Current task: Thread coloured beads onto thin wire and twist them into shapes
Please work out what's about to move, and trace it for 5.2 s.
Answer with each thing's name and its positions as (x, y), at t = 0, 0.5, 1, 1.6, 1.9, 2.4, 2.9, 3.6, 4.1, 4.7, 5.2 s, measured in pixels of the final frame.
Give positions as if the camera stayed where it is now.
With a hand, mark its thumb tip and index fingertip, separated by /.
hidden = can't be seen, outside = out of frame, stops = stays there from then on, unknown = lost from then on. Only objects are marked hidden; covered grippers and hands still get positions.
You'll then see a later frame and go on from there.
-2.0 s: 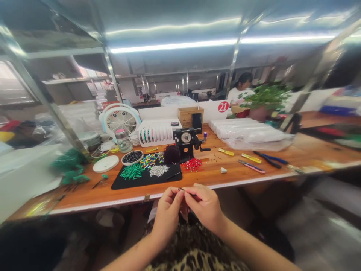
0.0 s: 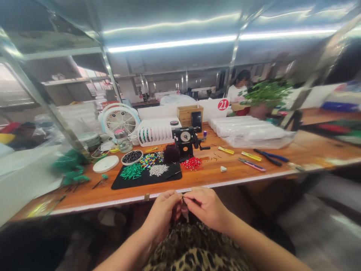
right hand: (187, 199)/(185, 207) (190, 199)/(186, 207) (187, 198)/(184, 209) (188, 199)/(184, 205) (188, 199)/(184, 205) (188, 199)/(188, 209) (189, 199)/(186, 205) (190, 197)/(187, 205) (188, 196)/(189, 208) (189, 198)/(191, 212) (188, 198)/(191, 210)

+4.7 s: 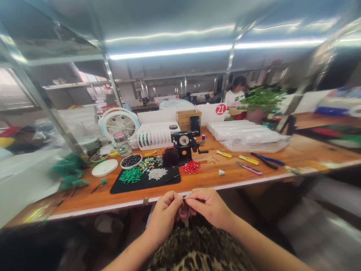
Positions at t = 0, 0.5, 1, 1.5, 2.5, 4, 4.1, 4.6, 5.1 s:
right hand: (188, 201)/(190, 215) (187, 201)/(189, 214) (188, 200)/(189, 211) (188, 203)/(184, 202) (188, 201)/(186, 213) (188, 201)/(188, 211) (188, 200)/(189, 212) (187, 199)/(186, 207) (188, 200)/(190, 208)

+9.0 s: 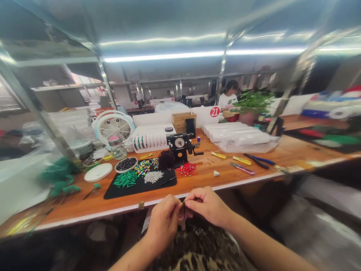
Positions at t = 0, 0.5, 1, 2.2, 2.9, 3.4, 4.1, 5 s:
thin beaded wire piece: (183, 202) (182, 202) (181, 200) (182, 200) (184, 200) (183, 198) (183, 196) (183, 194)
left hand: (179, 205)/(180, 215) (184, 199)/(180, 213) (184, 202)/(179, 213) (184, 198)/(178, 211) (183, 200)/(181, 213) (180, 200)/(182, 212) (179, 197)/(182, 202) (179, 195)/(182, 201)
right hand: (186, 203)/(187, 211) (187, 204)/(186, 210) (185, 202)/(184, 210) (186, 201)/(187, 208) (187, 201)/(189, 206) (186, 199)/(186, 205) (186, 196)/(185, 199) (184, 194)/(184, 198)

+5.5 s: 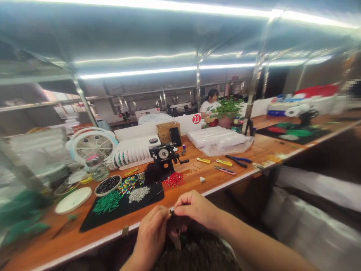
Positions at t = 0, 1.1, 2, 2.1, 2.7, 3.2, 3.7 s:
thin beaded wire piece: (171, 212) (172, 213) (172, 213) (172, 213) (172, 212) (166, 216) (170, 228)
left hand: (167, 215)/(170, 219) (165, 217)/(171, 216) (168, 214)/(168, 225) (168, 214)/(169, 224) (172, 212)/(171, 227) (169, 216)/(165, 231) (171, 224)/(165, 242)
right hand: (174, 213)/(175, 214) (174, 215)/(175, 215) (175, 214)/(176, 217) (174, 213)/(175, 217) (175, 212)/(174, 220) (181, 198)/(176, 191) (170, 235)/(175, 233)

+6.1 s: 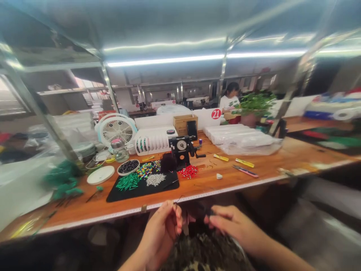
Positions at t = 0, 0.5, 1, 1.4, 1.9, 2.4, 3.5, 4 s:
thin beaded wire piece: (176, 202) (172, 207) (172, 212) (170, 219) (171, 213) (173, 210) (174, 203) (174, 199)
blue-handled pliers: (204, 214) (189, 220) (191, 224) (192, 231) (193, 222) (195, 217) (262, 153) (268, 163)
left hand: (174, 201)/(178, 213) (171, 205)/(174, 217) (173, 209)/(175, 213) (172, 211)/(176, 209) (171, 210)/(177, 207) (174, 207)/(177, 203) unknown
right hand: (211, 212)/(213, 225) (190, 225)/(195, 240) (195, 231)/(204, 243) (196, 238)/(212, 247) (197, 231)/(199, 244) (195, 226)/(193, 237) (259, 153)/(265, 154) (241, 165)/(238, 167)

